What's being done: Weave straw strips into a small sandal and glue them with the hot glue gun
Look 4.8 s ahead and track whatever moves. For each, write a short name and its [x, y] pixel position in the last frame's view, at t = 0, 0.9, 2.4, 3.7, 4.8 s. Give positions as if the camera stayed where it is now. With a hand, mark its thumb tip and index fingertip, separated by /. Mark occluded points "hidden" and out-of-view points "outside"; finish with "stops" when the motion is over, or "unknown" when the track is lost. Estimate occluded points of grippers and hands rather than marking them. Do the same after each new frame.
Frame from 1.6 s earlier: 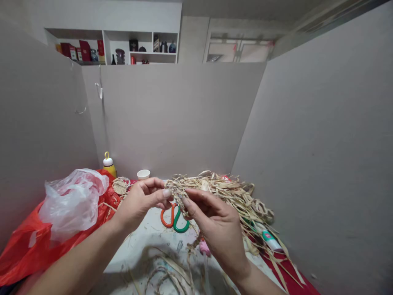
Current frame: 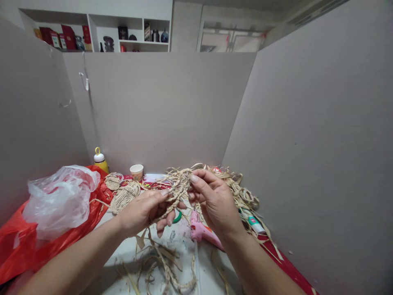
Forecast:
braided straw cord with a coiled end: [179, 190] [188, 178] [171, 197] [177, 196] [165, 193]
left hand: [171, 191]/[185, 209] [170, 211]/[171, 207] [158, 203]/[164, 185] [158, 182]/[153, 186] [160, 190]/[155, 190]
right hand: [189, 175]/[190, 178] [181, 183]/[178, 196] [168, 207]/[176, 218] [174, 202]/[189, 213] [172, 202]/[173, 205]

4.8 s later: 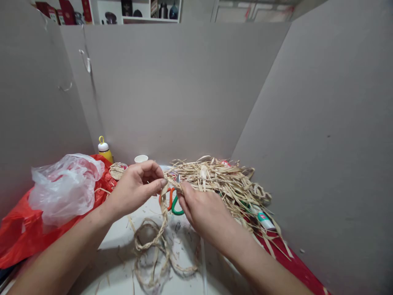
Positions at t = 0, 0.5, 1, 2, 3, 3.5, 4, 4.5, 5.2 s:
braided straw cord with a coiled end: [173, 185] [170, 182] [170, 185] [176, 189] [173, 206] [180, 179] [159, 174] [171, 181] [179, 174]
left hand: [169, 182]/[164, 182] [172, 178]/[166, 172] [166, 178]/[163, 171] [162, 171]/[155, 176] [170, 176]/[165, 186] [160, 159]/[165, 164] [160, 163]/[152, 168] [160, 160]/[164, 161] [172, 183]/[173, 176]
right hand: [180, 195]/[181, 197] [177, 197]/[173, 185] [179, 185]/[174, 188] [191, 185]/[179, 180] [170, 214]/[177, 219] [179, 175]/[177, 182] [198, 166]/[198, 162] [181, 184]/[177, 187] [194, 151]/[196, 164]

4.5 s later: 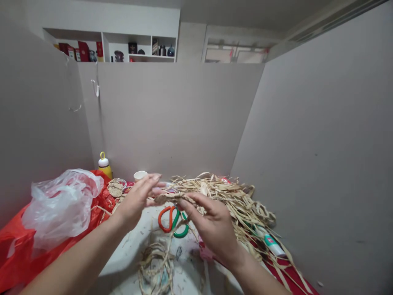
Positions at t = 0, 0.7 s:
braided straw cord with a coiled end: [171, 198] [179, 191]
left hand: [161, 176]/[164, 177] [172, 201]/[173, 193]
right hand: [181, 201]/[177, 204] [193, 168]/[195, 181]

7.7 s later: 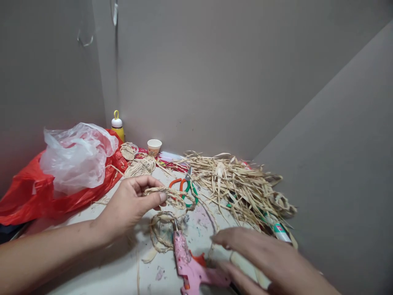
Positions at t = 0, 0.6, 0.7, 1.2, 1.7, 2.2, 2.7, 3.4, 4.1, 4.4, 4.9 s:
braided straw cord with a coiled end: [166, 195] [167, 203] [168, 204] [174, 210] [172, 217] [172, 227] [171, 222] [174, 222] [175, 206] [179, 207] [178, 220]
left hand: [169, 195]/[164, 197] [172, 207]/[169, 205] [173, 208]/[170, 206] [175, 209]/[170, 209] [174, 209]/[167, 212] [173, 224]/[169, 223] [174, 213]/[170, 221] [173, 217]/[170, 219] [168, 197]/[163, 202] [174, 210]/[175, 198] [174, 221]/[175, 223]
right hand: [225, 253]/[212, 239] [183, 212]/[175, 207] [184, 213]/[175, 209] [184, 218]/[178, 219] [181, 221]/[177, 222] [179, 231]/[176, 233] [178, 224]/[175, 222] [183, 225]/[179, 229] [193, 212]/[188, 202] [194, 213]/[188, 213] [187, 221]/[183, 227]

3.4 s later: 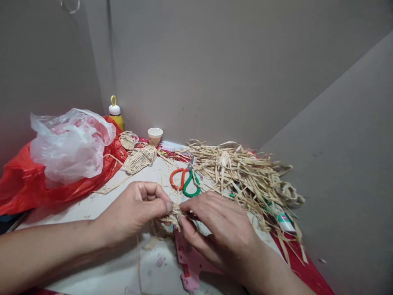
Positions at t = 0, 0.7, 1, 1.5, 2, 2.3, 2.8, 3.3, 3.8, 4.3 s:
braided straw cord with a coiled end: [175, 214] [177, 197] [181, 199] [180, 211] [179, 211] [178, 212] [176, 203] [176, 200] [187, 196] [210, 201]
left hand: [173, 209]/[170, 211] [169, 187]/[163, 193] [175, 201]/[176, 189] [174, 212]/[176, 215] [176, 213]/[177, 216] [174, 214]/[176, 217] [165, 201]/[168, 203] [164, 199]/[168, 199] [176, 196]/[177, 198] [228, 189]/[211, 175]
right hand: [184, 217]/[180, 221] [197, 203]/[191, 193] [198, 204]/[190, 205] [190, 213]/[185, 219] [187, 219]/[183, 218] [186, 217]/[182, 222] [192, 212]/[191, 189] [190, 208]/[186, 192] [198, 201]/[191, 192] [235, 203]/[219, 182]

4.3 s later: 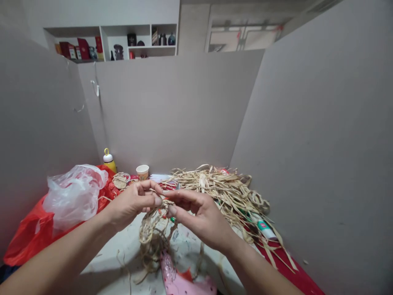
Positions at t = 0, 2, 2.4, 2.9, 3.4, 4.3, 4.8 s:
braided straw cord with a coiled end: [158, 211] [121, 160] [161, 218] [175, 194] [181, 195] [191, 190] [186, 202]
pink hot glue gun: [179, 283] hidden [196, 262] stops
small woven straw sandal: [121, 180] [121, 180] [121, 180] [121, 180] [121, 180] [166, 203] [170, 216]
left hand: [166, 202]/[162, 196] [119, 161]/[120, 157] [163, 214]/[164, 216] [155, 208]/[161, 198] [120, 178]/[116, 175] [162, 205]/[157, 197] [169, 218]/[165, 213]

